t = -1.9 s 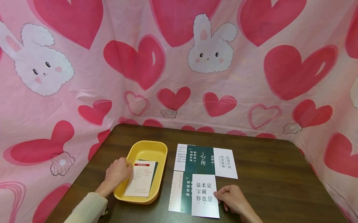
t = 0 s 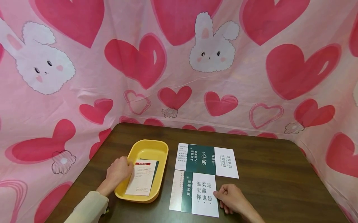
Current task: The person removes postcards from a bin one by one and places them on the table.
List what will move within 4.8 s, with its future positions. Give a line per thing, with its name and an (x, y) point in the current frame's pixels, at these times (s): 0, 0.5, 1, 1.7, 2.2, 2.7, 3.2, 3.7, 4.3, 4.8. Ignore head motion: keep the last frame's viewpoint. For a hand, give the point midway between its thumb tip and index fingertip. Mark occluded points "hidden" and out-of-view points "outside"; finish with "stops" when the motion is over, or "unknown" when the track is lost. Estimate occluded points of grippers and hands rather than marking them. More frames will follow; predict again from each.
white postcard with large black characters: (205, 195) (205, 195) (212, 198) stops
cream postcard with red header: (142, 177) (142, 177) (142, 177) (142, 177) (142, 177) (138, 177) (137, 175) (140, 172) (144, 172) (146, 168)
right hand: (218, 200) (218, 199) (206, 184) (161, 154) (148, 160) (144, 165) (149, 165) (149, 167) (149, 169) (152, 164)

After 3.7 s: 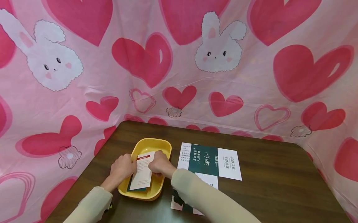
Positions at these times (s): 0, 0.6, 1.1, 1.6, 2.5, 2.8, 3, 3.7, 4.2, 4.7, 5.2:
cream postcard with red header: (143, 170) (147, 170) (149, 167) (157, 162) (177, 159) (182, 160) (185, 162) (197, 174) (205, 183) (211, 189) (217, 194)
right hand: (152, 166) (152, 168) (155, 162) (164, 158) (187, 156) (192, 158) (195, 160) (209, 173) (217, 183) (223, 190) (229, 195)

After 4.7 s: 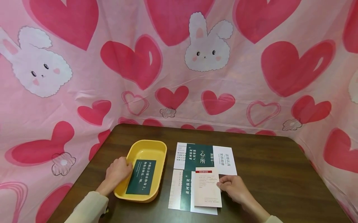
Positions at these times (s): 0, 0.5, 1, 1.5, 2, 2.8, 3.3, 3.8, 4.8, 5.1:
cream postcard with red header: (208, 186) (214, 191) (214, 194) (212, 195) (212, 194) (212, 194) (212, 195) (206, 183) stops
right hand: (219, 187) (225, 192) (225, 195) (225, 196) (226, 196) (226, 196) (226, 197) (223, 187) (150, 155) (144, 165)

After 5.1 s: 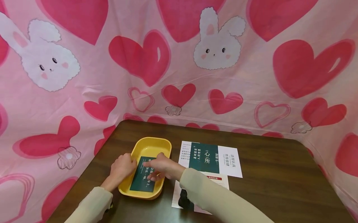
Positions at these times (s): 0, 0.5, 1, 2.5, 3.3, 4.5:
dark green postcard with white text: (145, 174) (143, 174) (141, 172) (151, 165) (170, 165) (208, 180)
right hand: (149, 163) (147, 163) (147, 166) (158, 166) (181, 167) (222, 184)

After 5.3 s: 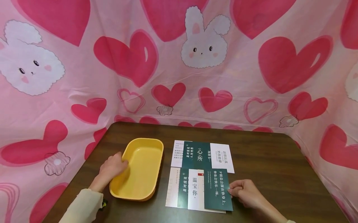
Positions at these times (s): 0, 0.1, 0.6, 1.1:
left hand: (122, 163) (122, 162) (122, 160) (123, 153)

